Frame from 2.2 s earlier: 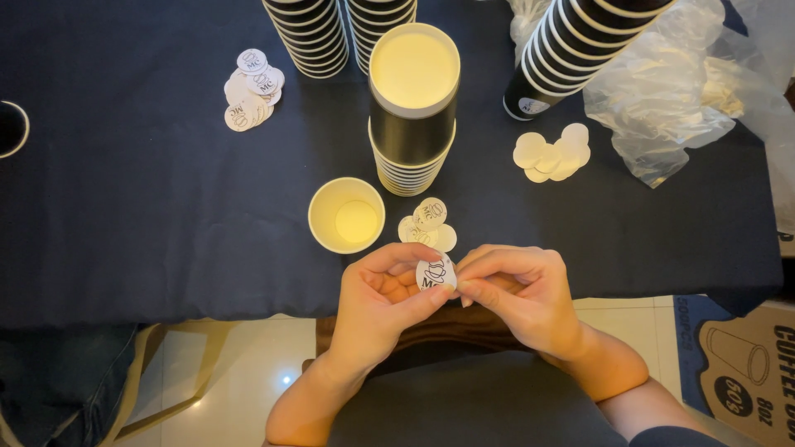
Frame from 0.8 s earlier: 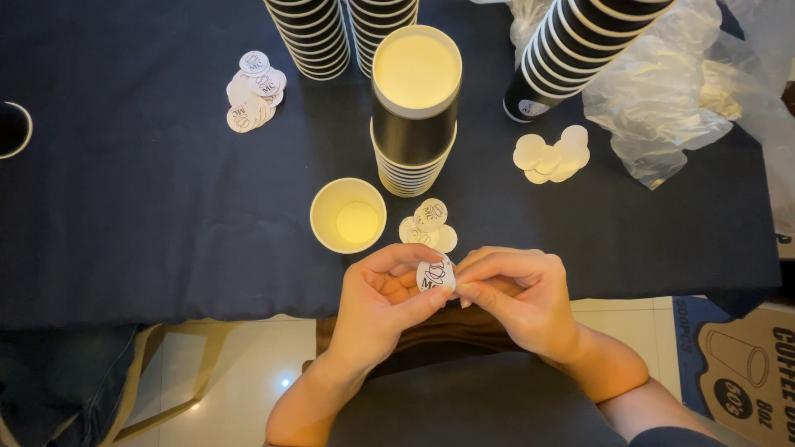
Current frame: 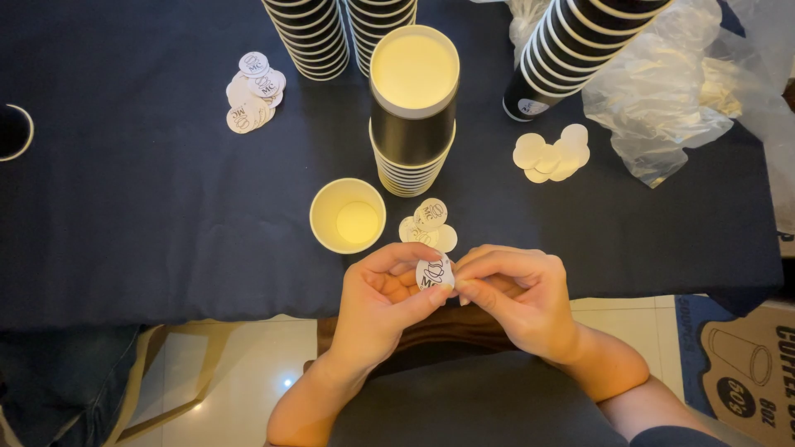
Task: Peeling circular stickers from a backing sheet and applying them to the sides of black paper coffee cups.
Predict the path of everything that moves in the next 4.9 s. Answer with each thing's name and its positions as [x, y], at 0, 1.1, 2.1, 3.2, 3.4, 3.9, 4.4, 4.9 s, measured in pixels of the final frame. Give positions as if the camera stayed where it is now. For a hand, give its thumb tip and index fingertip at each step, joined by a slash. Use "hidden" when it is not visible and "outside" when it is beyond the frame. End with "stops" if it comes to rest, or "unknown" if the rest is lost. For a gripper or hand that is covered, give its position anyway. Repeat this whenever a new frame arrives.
round MC logo sticker: [435, 273] [435, 272] [434, 273] [454, 261] [459, 271] [447, 265] [411, 256] [469, 218]
round white sticker backing: hidden hidden hidden hidden [461, 273] [450, 276] [562, 155] [545, 161]
left hand: [448, 294]/[438, 260] [446, 291]/[439, 259] [445, 292]/[438, 260] [454, 282]/[452, 268] [459, 292]/[458, 277] [431, 271]/[438, 272] [390, 277]/[393, 265] [383, 261]/[294, 226]
right hand: [460, 287]/[455, 289] [461, 284]/[459, 290] [461, 286]/[458, 289] [467, 277]/[466, 277] [466, 280]/[465, 282] [472, 271]/[472, 276] [558, 170]/[544, 191] [483, 234]/[476, 221]

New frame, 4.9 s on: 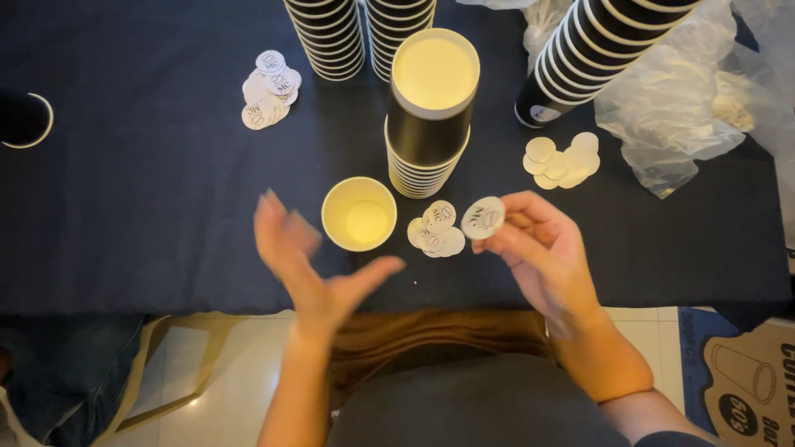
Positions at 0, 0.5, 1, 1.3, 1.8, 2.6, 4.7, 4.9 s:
round MC logo sticker: [483, 217] [495, 231] [505, 241] [477, 262] [453, 275] [444, 274] hidden hidden
black paper coffee cup: [359, 215] [374, 245] [395, 264] [418, 244] [429, 247] [438, 257] hidden hidden
left hand: [397, 257]/[312, 218] [348, 260]/[368, 203] [362, 290]/[421, 229] [430, 258]/[406, 203] [435, 259]/[410, 199] [431, 258]/[422, 203] [467, 177]/[384, 77] [466, 172]/[397, 89]
right hand: [497, 233]/[489, 221] [491, 247]/[503, 225] [508, 248]/[512, 216] [486, 262]/[502, 246] [458, 280]/[466, 255] [462, 279]/[512, 239] outside [456, 127]/outside

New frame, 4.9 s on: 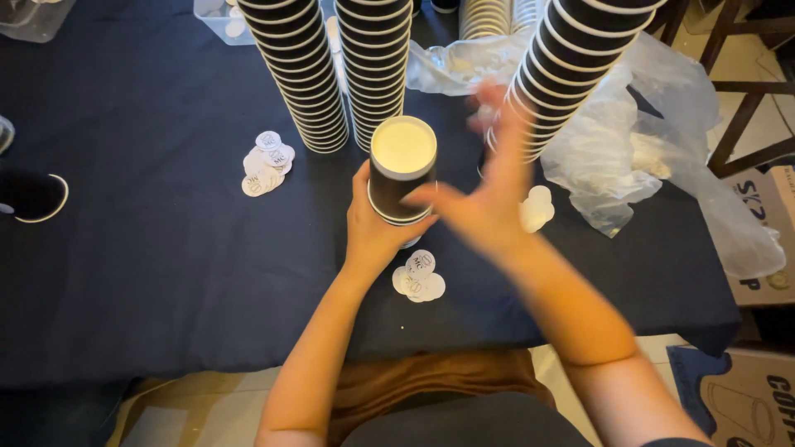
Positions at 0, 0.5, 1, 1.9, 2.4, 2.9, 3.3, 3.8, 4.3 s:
black paper coffee cup: [402, 168] [407, 165] [391, 316] [370, 275] stops
round MC logo sticker: hidden hidden hidden [426, 271] [436, 305] [409, 300] [427, 305] [427, 325] [417, 325]
round MC logo sticker: hidden hidden hidden [430, 268] [445, 295] [434, 273] [422, 273] stops
left hand: [435, 223]/[374, 160] [428, 222]/[385, 165] [356, 302]/[384, 275] [377, 327]/[320, 250] [433, 323]/[419, 288] [401, 306]/[401, 293] [431, 318]/[428, 298] [416, 320]/[408, 306] [432, 334]/[424, 312]
right hand: [418, 186]/[502, 81] [377, 205]/[399, 120] [410, 317]/[389, 322] [423, 284]/[432, 255] [443, 313]/[438, 278] [444, 283]/[445, 260] [441, 311]/[440, 303] [427, 334]/[435, 324] [434, 329]/[436, 329]

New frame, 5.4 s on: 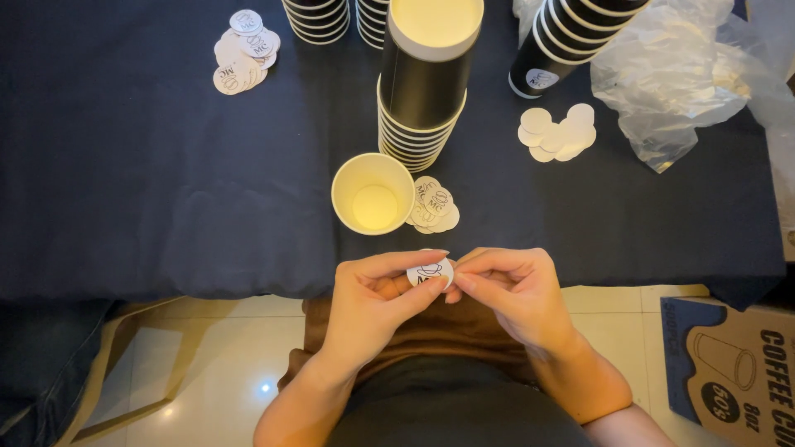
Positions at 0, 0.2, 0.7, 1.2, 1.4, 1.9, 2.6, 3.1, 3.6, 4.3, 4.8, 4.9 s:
round MC logo sticker: [430, 271] [432, 271] [434, 274] [433, 276] [433, 278] [439, 280] [439, 282] [439, 281] [439, 282] [438, 281] [444, 267] [448, 263]
left hand: [448, 290]/[442, 254] [450, 289]/[444, 253] [451, 293]/[446, 258] [447, 292]/[452, 262] [448, 294]/[453, 265] [451, 296]/[454, 268] [451, 300]/[455, 270] [452, 300]/[456, 269] [452, 300]/[455, 271] [452, 300]/[455, 269] [450, 278]/[443, 262] [460, 286]/[450, 260]
right hand: [454, 280]/[450, 286] [456, 279]/[451, 285] [458, 283]/[453, 289] [463, 289]/[453, 289] [462, 291]/[454, 290] [465, 291]/[460, 297] [467, 293]/[460, 301] [466, 294]/[462, 302] [465, 292]/[461, 300] [465, 294]/[460, 297] [470, 278]/[464, 283] [467, 277]/[465, 279]

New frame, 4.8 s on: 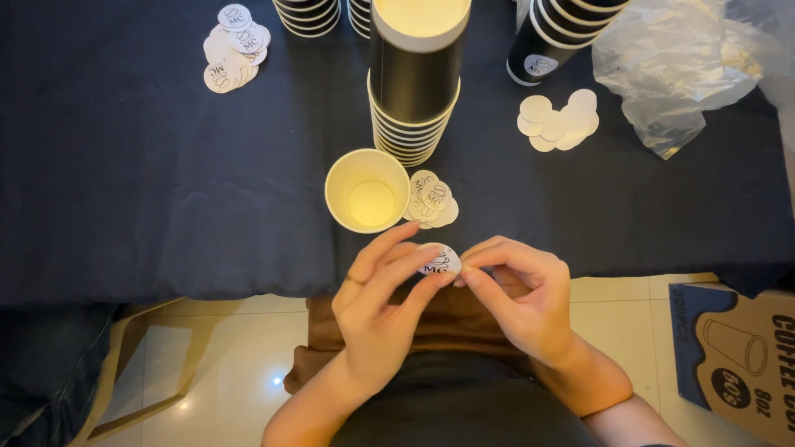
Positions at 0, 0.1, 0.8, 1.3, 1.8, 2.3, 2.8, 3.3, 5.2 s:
black paper coffee cup: [366, 191] [366, 191] [366, 191] [366, 191] [375, 202] [403, 243] [412, 241] [412, 242] hidden
round MC logo sticker: [439, 262] [442, 257] [420, 258] [453, 274] [456, 235] [455, 258] [432, 266] [421, 255] hidden
round white sticker backing: hidden hidden [507, 183] [512, 125] stops
left hand: [444, 273]/[437, 256] [455, 281]/[444, 254] [403, 262]/[410, 260] [456, 291]/[434, 279] [411, 240]/[352, 173] [414, 264]/[409, 222] [401, 238]/[407, 204] [398, 247]/[408, 206] [456, 119]/[373, 30]
right hand: [465, 272]/[459, 277] [462, 271]/[460, 273] [531, 184]/[529, 193] [470, 264]/[460, 267] [455, 247]/[463, 234] [463, 266]/[462, 255] [455, 262]/[484, 234] [440, 248]/[504, 221] outside

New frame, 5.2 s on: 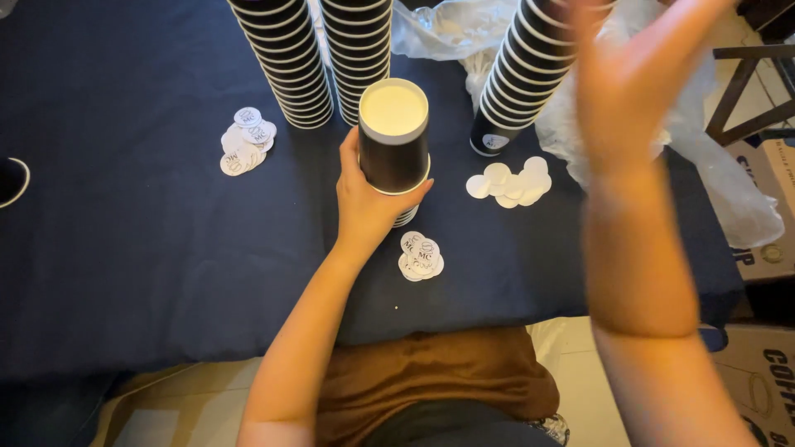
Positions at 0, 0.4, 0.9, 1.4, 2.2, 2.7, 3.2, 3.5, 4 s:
black paper coffee cup: [394, 134] [392, 131] [492, 135] [345, 253] [351, 248] stops
round MC logo sticker: [426, 252] [426, 252] [426, 252] [426, 252] [451, 260] [428, 301] [413, 307] [408, 307] [408, 312]
left hand: [429, 185]/[360, 125] [424, 188]/[372, 130] [402, 227]/[324, 161] [385, 279]/[314, 229] [353, 326]/[302, 302] [415, 317]/[417, 315] [425, 326]/[405, 311] [420, 324]/[411, 303] [421, 330]/[411, 306]
right hand: outside [361, 140]/[398, 82] [438, 207]/[566, 129] [420, 272]/[424, 232] [451, 270]/[456, 253] [441, 306]/[454, 308] [432, 324]/[431, 320] [434, 321]/[429, 316] [436, 327]/[431, 323]

